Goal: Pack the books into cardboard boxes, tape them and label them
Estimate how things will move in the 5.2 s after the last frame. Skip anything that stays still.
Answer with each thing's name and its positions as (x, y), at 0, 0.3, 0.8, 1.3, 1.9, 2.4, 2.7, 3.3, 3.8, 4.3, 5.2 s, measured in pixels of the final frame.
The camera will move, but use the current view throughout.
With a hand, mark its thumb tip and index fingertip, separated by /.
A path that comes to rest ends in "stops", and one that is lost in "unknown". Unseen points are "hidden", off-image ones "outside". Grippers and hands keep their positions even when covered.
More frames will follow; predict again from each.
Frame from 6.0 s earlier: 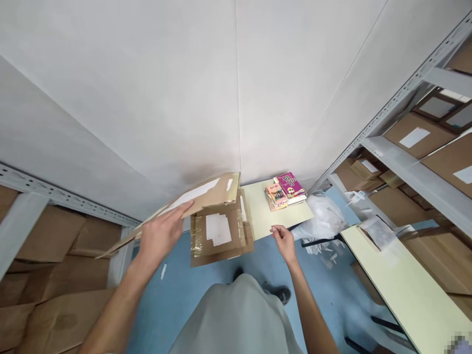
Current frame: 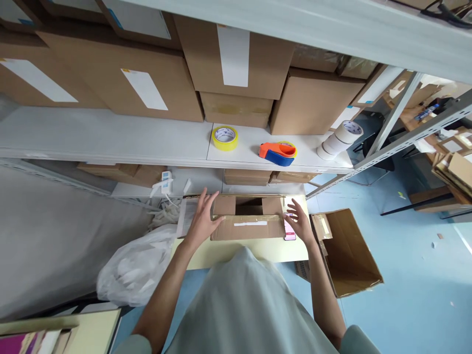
orange and blue tape dispenser: (278, 153) (278, 153) (278, 153) (278, 153) (278, 153) (278, 153) (278, 153) (276, 150) (250, 190) (226, 222) (240, 241)
left hand: (225, 214)/(217, 194) (224, 215)/(223, 209) (226, 215)/(226, 209) (227, 220)/(228, 211) (226, 217)/(226, 208) (225, 224)/(225, 217) (223, 218)/(223, 212) (222, 192)/(229, 187) (196, 217)/(197, 201) (180, 234)/(188, 229) (213, 235)/(222, 239)
right hand: (283, 215)/(290, 198) (281, 209)/(279, 206) (280, 213)/(281, 207) (279, 213)/(279, 206) (283, 210)/(283, 204) (280, 214)/(280, 210) (284, 202)/(286, 197) (270, 159)/(280, 149) (243, 205)/(254, 187) (225, 239)/(227, 219) (231, 250)/(252, 240)

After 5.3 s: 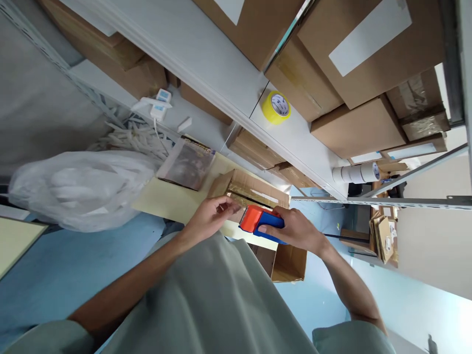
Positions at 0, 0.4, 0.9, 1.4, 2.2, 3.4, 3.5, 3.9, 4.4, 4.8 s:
brown cardboard box with white labels: (247, 194) (247, 194) (244, 201) (244, 204) (246, 204) (251, 206) (250, 206) (246, 206) stops
orange and blue tape dispenser: (263, 222) (291, 216) (268, 199) (262, 203) (278, 221) (265, 213) (266, 214) (308, 228) (302, 228) (298, 226)
left hand: (237, 202)/(234, 206) (217, 187)/(216, 191) (222, 184)/(222, 190) (220, 197)/(218, 185) (233, 201)/(235, 189) (236, 194)/(228, 191) (232, 193)/(225, 191) (226, 191)/(221, 189) (225, 193)/(218, 191) (224, 192)/(217, 189)
right hand: (260, 227)/(276, 226) (287, 218)/(304, 223) (258, 198)/(278, 207) (249, 200)/(272, 209) (267, 217)/(289, 229) (266, 211)/(271, 211) (268, 211)/(272, 212) (308, 227)/(317, 233) (303, 228)/(312, 233) (300, 226)/(304, 230)

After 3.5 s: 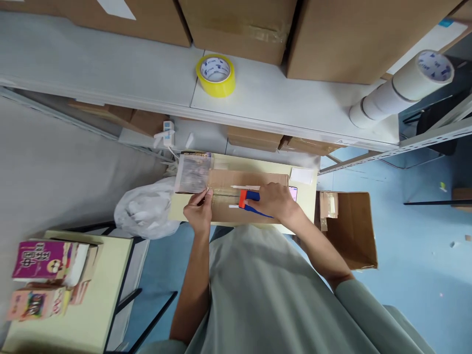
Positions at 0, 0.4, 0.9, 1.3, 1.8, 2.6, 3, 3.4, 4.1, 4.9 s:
brown cardboard box with white labels: (245, 197) (246, 197) (248, 200) (245, 199) (246, 199) (229, 197) (213, 207) (213, 207) (217, 195) (226, 190)
orange and blue tape dispenser: (255, 203) (319, 208) (320, 208) (315, 206) (288, 210) (281, 205) (284, 150) (268, 94) (271, 97) (271, 97)
left hand: (210, 190)/(209, 189) (207, 190)/(206, 188) (209, 191)/(207, 190) (206, 191)/(202, 189) (209, 189)/(207, 189) (195, 191)/(196, 188) (212, 165)/(219, 155) (215, 140)/(225, 130) (200, 196)/(192, 192) (186, 200)/(194, 195)
right hand: (246, 201)/(262, 198) (310, 208)/(333, 214) (314, 208)/(333, 213) (310, 207)/(323, 211) (285, 211)/(290, 210) (279, 207)/(286, 213) (280, 155)/(292, 159) (265, 107)/(276, 95) (245, 207)/(254, 208) (266, 213)/(266, 212)

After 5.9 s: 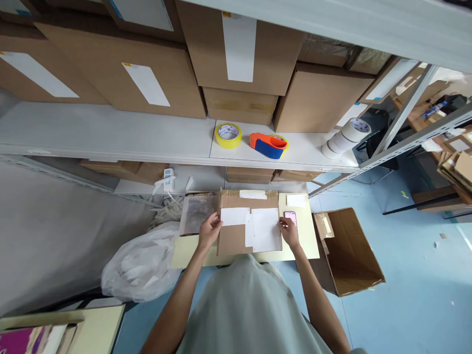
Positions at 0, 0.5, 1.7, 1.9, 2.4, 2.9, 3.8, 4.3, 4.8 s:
brown cardboard box with white labels: (249, 223) (257, 207) (254, 223) (255, 219) (253, 212) (252, 216) (257, 219) stops
books wrapped in white foam sheet: (198, 213) (198, 213) (198, 213) (198, 213) (198, 213) (198, 213) (203, 213) (202, 220) (154, 232)
left hand: (222, 220)/(219, 212) (222, 228)/(222, 225) (226, 238)/(219, 223) (230, 241)/(224, 219) (230, 239)/(227, 223) (229, 236)/(221, 218) (198, 216)/(188, 216) (191, 225)/(188, 221) (136, 243)/(141, 234)
right hand: (278, 220)/(278, 220) (283, 228)/(283, 230) (287, 226)/(284, 222) (288, 223)/(283, 218) (276, 200)/(274, 189) (272, 207)/(273, 197) (204, 222)/(208, 216) (199, 221)/(209, 214) unknown

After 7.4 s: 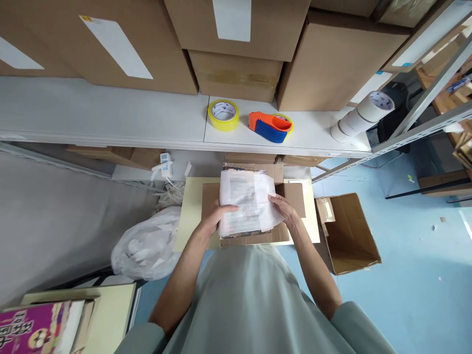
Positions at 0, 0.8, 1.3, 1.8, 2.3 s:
books wrapped in white foam sheet: (247, 203) (263, 192) (254, 193) (253, 199) (251, 205)
left hand: (239, 209)/(237, 200) (254, 202)/(250, 194) (220, 204)/(216, 197) (205, 216)/(201, 210) (217, 219)/(215, 211)
right hand: (267, 196)/(265, 195) (275, 186)/(275, 187) (254, 193)/(261, 192) unknown

